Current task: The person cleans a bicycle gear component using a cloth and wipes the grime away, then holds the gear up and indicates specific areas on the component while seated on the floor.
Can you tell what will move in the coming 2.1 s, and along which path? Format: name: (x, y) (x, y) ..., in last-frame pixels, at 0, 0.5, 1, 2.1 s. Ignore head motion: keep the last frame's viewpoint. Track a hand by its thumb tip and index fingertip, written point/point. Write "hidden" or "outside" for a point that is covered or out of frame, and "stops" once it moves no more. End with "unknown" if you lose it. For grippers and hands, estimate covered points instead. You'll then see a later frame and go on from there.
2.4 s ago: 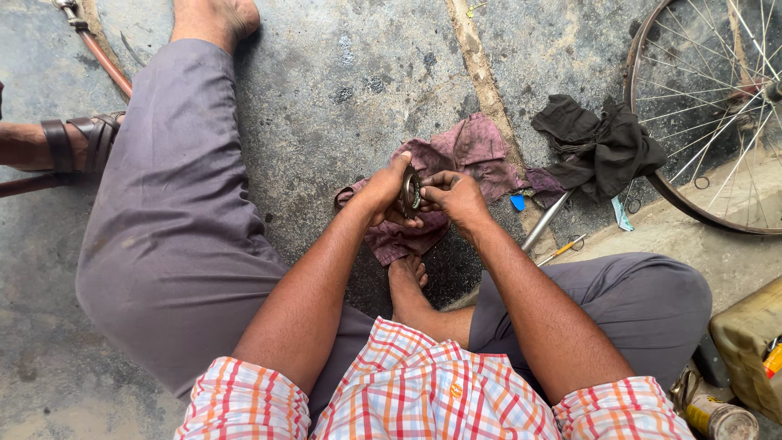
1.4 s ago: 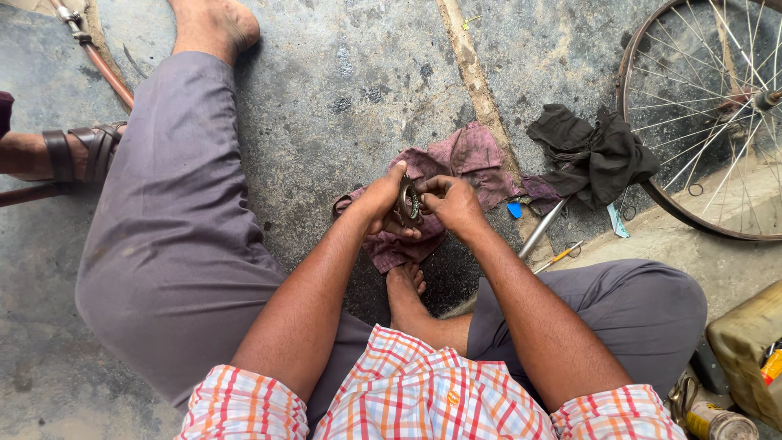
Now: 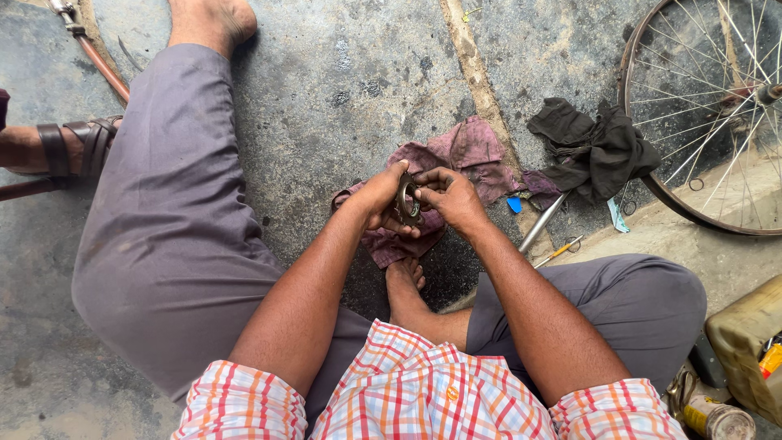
round metal bicycle freewheel gear: (407, 199) (408, 202) (409, 198) (389, 199)
left hand: (401, 163)/(412, 190) (403, 163)/(413, 190) (400, 157)/(413, 186) (400, 172)/(395, 184)

